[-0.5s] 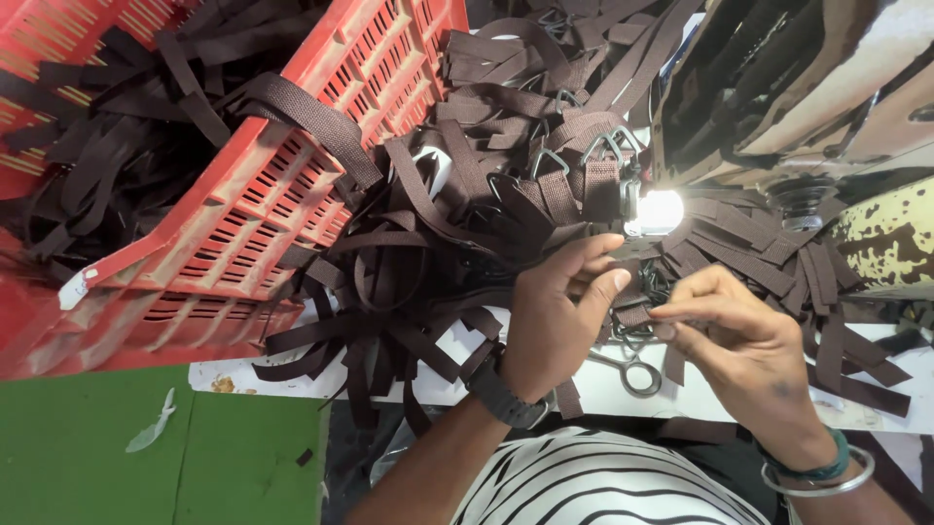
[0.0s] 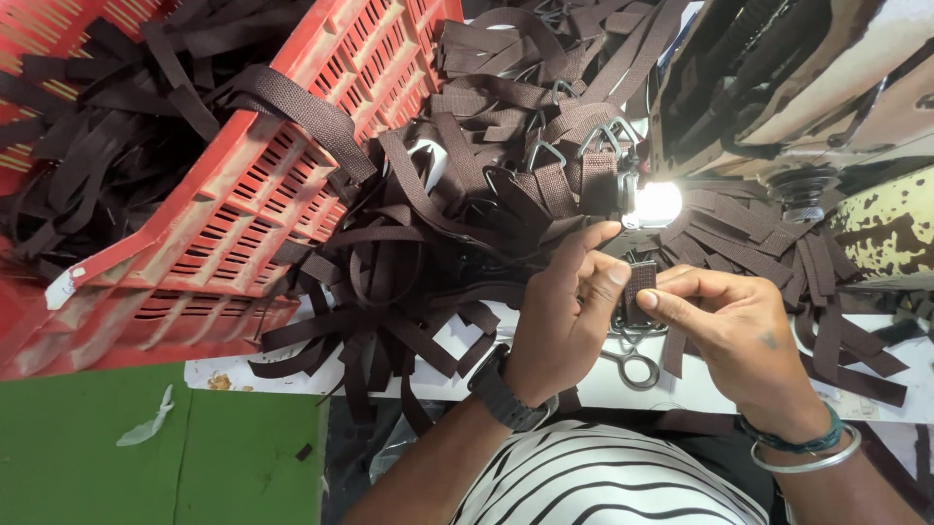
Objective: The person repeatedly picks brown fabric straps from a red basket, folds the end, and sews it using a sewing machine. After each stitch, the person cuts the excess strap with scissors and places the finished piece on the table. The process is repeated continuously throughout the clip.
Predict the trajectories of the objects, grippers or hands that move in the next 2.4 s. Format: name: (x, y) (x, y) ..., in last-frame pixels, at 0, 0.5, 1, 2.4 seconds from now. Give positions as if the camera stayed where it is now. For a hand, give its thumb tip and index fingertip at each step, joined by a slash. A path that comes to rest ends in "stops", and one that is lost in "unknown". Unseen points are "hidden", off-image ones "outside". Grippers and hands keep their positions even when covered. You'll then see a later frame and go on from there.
short brown strap with metal ring: (638, 292) (640, 269) (624, 245) (641, 238)
left hand: (621, 278)/(617, 229) (629, 268)/(632, 244) (607, 225)/(604, 190) (425, 337)/(424, 321)
right hand: (655, 304)/(649, 307) (647, 295)/(632, 308) (631, 252)/(621, 271) (681, 288)/(670, 300)

